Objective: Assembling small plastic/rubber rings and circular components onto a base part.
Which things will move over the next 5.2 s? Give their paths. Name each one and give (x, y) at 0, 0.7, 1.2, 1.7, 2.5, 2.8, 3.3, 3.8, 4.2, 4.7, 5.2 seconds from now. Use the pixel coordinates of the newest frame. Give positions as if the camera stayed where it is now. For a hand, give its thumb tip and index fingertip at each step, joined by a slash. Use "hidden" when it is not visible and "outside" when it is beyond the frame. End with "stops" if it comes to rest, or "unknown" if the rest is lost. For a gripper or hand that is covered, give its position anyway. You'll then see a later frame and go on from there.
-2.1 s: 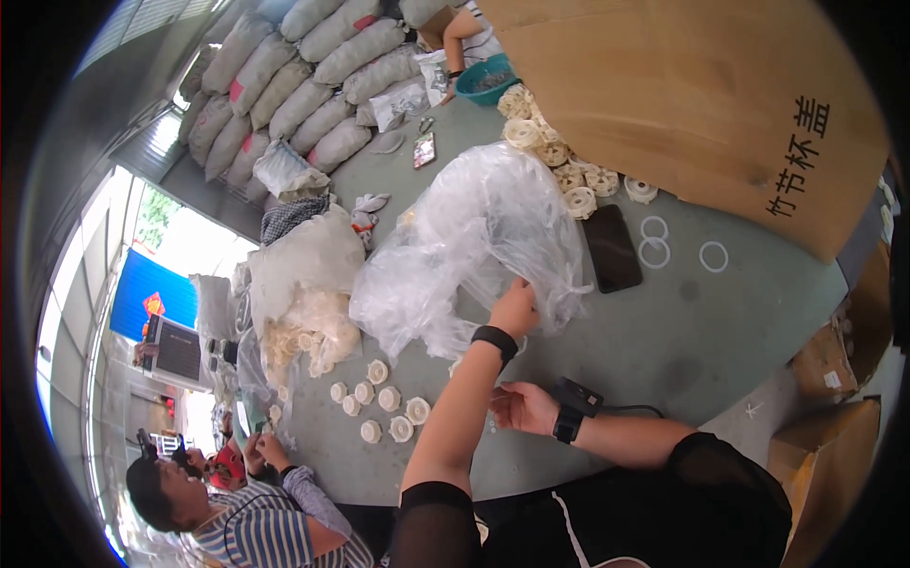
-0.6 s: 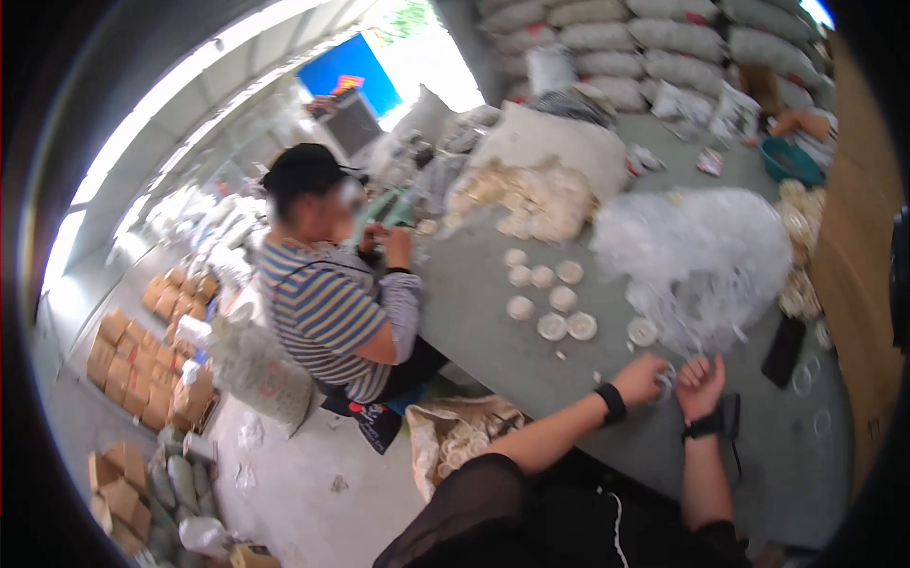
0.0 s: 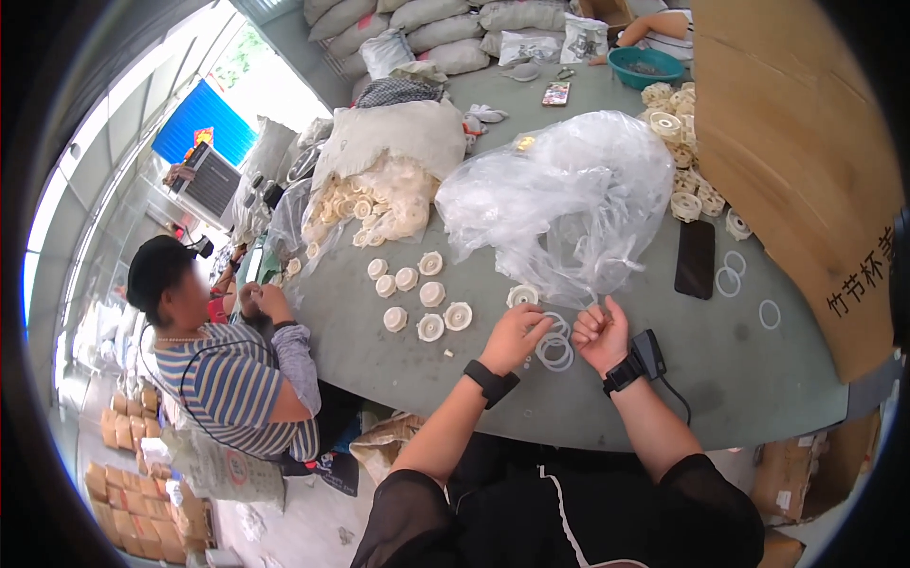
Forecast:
cream plastic lid: (432, 294) (432, 282) (568, 310) (569, 307) (552, 324) (542, 326) (545, 326) (545, 328) (542, 327) (537, 331) (550, 348)
translucent rubber ring: hidden hidden hidden (544, 346) (546, 329) (539, 326) (541, 327) (542, 331) (538, 329) (534, 333) (547, 349)
left hand: (551, 330)/(548, 317) (434, 290)/(424, 273) (538, 340)/(536, 323) (535, 344)/(532, 339) (534, 341)/(537, 328) (526, 334)/(521, 323) (526, 333)/(524, 328) (542, 344)/(542, 337) (519, 328)/(520, 325) (513, 327)/(521, 326) (531, 330)/(543, 337)
right hand: (609, 296)/(605, 322) (590, 301)/(585, 323) (578, 306)/(561, 308) (585, 304)/(568, 303) (567, 315)/(547, 319) (555, 328)/(541, 319) (563, 319)/(553, 323) (563, 320)/(547, 327) (562, 321)/(542, 325) (553, 331)/(539, 330) (557, 326)/(549, 342)

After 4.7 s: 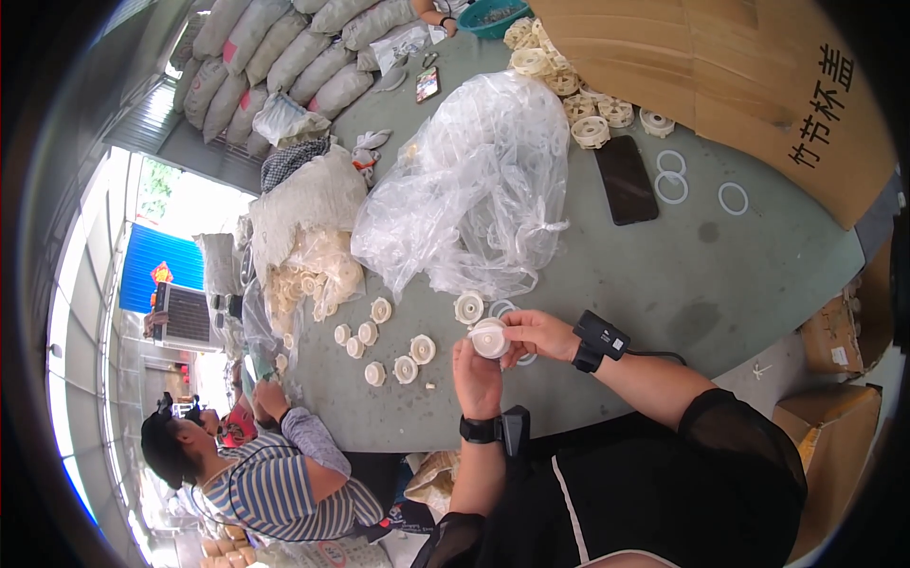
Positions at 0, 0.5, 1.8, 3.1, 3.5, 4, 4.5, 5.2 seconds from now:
cream plastic lid: (489, 338) (510, 347) (416, 453) hidden hidden hidden hidden hidden
cream plastic lid: (375, 373) (375, 373) (375, 373) (492, 352) (492, 350) (479, 349) (502, 317) (496, 330)
translucent rubber ring: (489, 339) (510, 349) (416, 453) hidden hidden hidden hidden hidden
translucent rubber ring: hidden hidden hidden hidden hidden (513, 349) (517, 348) (495, 340)
left hand: (468, 344)/(474, 339) (485, 338)/(501, 339) (392, 447)/(401, 449) (496, 359)/(472, 334) (510, 352)/(488, 327) (486, 352)/(472, 335) (508, 363)/(498, 355) (486, 351)/(481, 346)
right hand: (505, 330)/(494, 334) (508, 322)/(509, 341) (514, 322)/(506, 340) (506, 350)/(500, 358) (517, 310)/(511, 318) (507, 325)/(499, 321) (514, 308)/(510, 312) (512, 319)/(505, 325)

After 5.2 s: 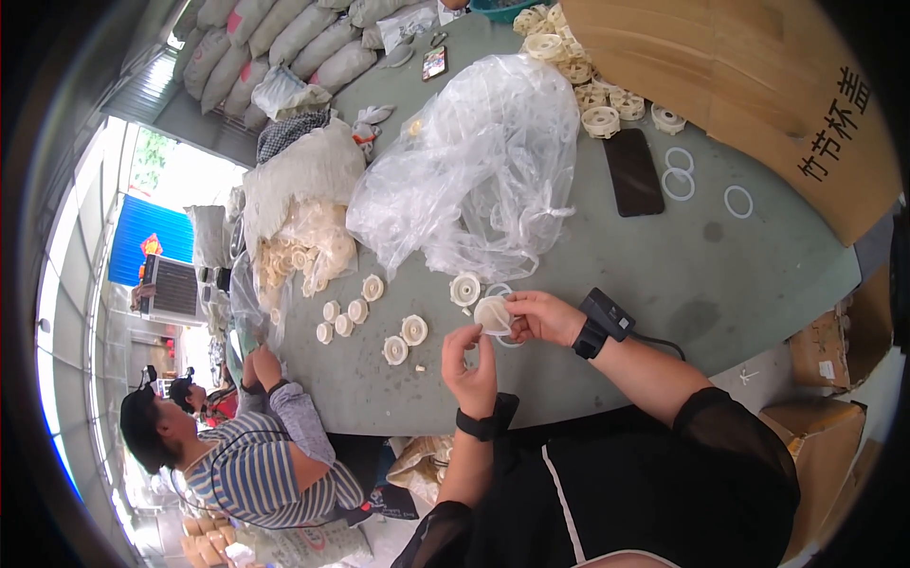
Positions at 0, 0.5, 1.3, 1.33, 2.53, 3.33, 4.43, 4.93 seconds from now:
cream plastic lid: (492, 314) (489, 322) (496, 341) (499, 342) (492, 334) (491, 325) hidden hidden
translucent rubber ring: (492, 324) (487, 325) (496, 342) (499, 343) (492, 335) (491, 327) hidden hidden
left hand: (482, 335)/(477, 329) (469, 332)/(464, 327) (471, 337)/(474, 333) (473, 337)/(477, 333) (486, 348)/(474, 323) (493, 346)/(477, 321) (378, 438)/(379, 436) (351, 312)/(320, 312)
right hand: (509, 304)/(502, 310) (505, 314)/(499, 318) (509, 328)/(504, 333) (508, 327)/(504, 334) (509, 330)/(492, 324) (511, 331)/(496, 324) (525, 292)/(515, 304) (535, 283)/(522, 295)

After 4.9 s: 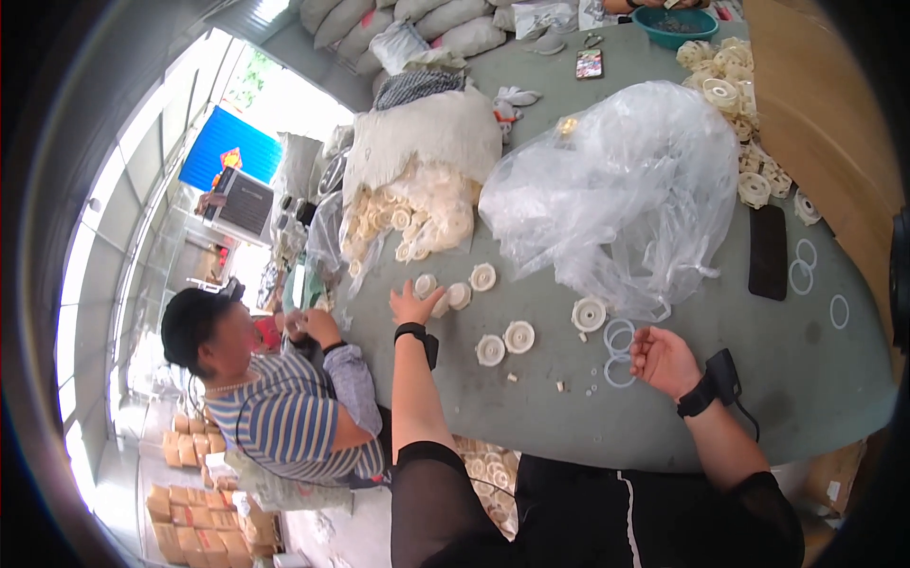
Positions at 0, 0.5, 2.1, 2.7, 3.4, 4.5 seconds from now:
cream plastic lid: (519, 337) (519, 337) (635, 324) (607, 339) (613, 360) (602, 397)
cream plastic lid: (459, 295) (497, 318) (521, 350) stops
cream plastic lid: (425, 285) (481, 299) (507, 322) stops
cream plastic lid: (439, 304) hidden (485, 352) stops
translucent rubber ring: (620, 371) (620, 371) (619, 369) (597, 366) (611, 366) (602, 401)
left hand: (443, 291)/(407, 280) (496, 313)/(474, 288) (611, 362)/(603, 357) (579, 371)/(585, 367) (592, 375)/(592, 371) (574, 397)/(588, 399)
right hand: (655, 328)/(640, 336) (655, 324)/(641, 331) (659, 320)/(646, 325) (630, 341)/(619, 341) (629, 361)/(617, 363) (612, 376)/(605, 391)

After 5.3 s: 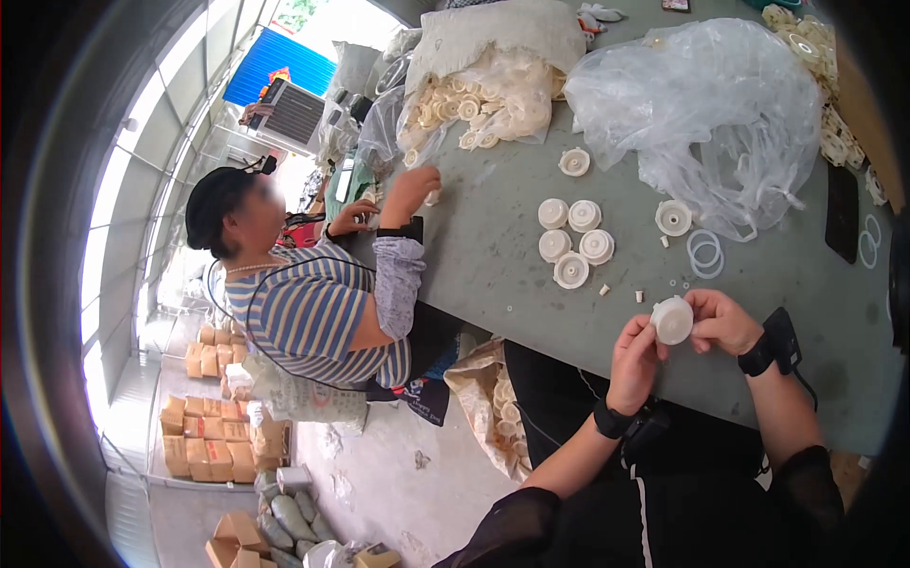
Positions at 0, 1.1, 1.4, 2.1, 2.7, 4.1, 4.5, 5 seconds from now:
cream plastic lid: (570, 270) (565, 268) (669, 294) (716, 238) (680, 272) (674, 277) (675, 273) (678, 286)
translucent rubber ring: (707, 260) (707, 260) (707, 260) (690, 280) (684, 275) (682, 281) (680, 275) (681, 287)
left hand: (648, 327)/(659, 321) (558, 288)/(560, 276) (653, 291)/(654, 280) (675, 278)/(674, 273) (658, 275)/(658, 277) (667, 298)/(662, 289) (663, 291)/(652, 265) (655, 295)/(661, 291)
right hand: (693, 330)/(680, 316) (672, 311)/(656, 299) (679, 298)/(666, 291) (737, 239)/(721, 239) (704, 267)/(692, 272) (682, 292)/(670, 266) (692, 295)/(680, 267) (696, 300)/(681, 277)

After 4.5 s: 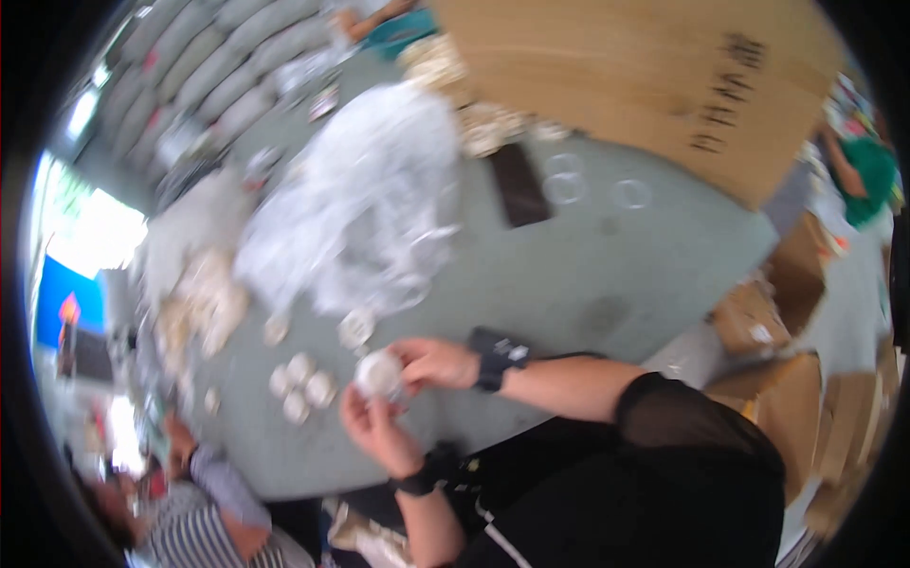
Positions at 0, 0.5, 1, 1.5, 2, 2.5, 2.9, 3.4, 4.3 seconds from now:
cream plastic lid: (378, 375) (384, 384) (389, 404) hidden hidden hidden hidden hidden hidden
cream plastic lid: (320, 388) (320, 388) (320, 388) (320, 388) (321, 395) (391, 353) (391, 336) (383, 359) (383, 378)
translucent rubber ring: (378, 376) (388, 384) (393, 403) hidden hidden hidden hidden hidden hidden
translucent rubber ring: (408, 375) (408, 375) (408, 375) (408, 375) (408, 375) (408, 375) (407, 374) (363, 373) (382, 380)
left hand: (376, 397)/(356, 384) (370, 406)/(374, 399) (359, 409)/(375, 403) (343, 537)/(350, 545) (329, 399)/(307, 396) (402, 375)/(376, 356) (420, 390)/(412, 387) (390, 386)/(384, 384) (367, 395)/(364, 392)
right hand: (405, 378)/(381, 365) (408, 381)/(383, 375) (409, 396)/(386, 392) (411, 336)/(394, 341) (410, 342)/(393, 343) (399, 349)/(391, 350) (402, 330)/(395, 328) (398, 361)/(392, 359) (398, 373)/(389, 374)

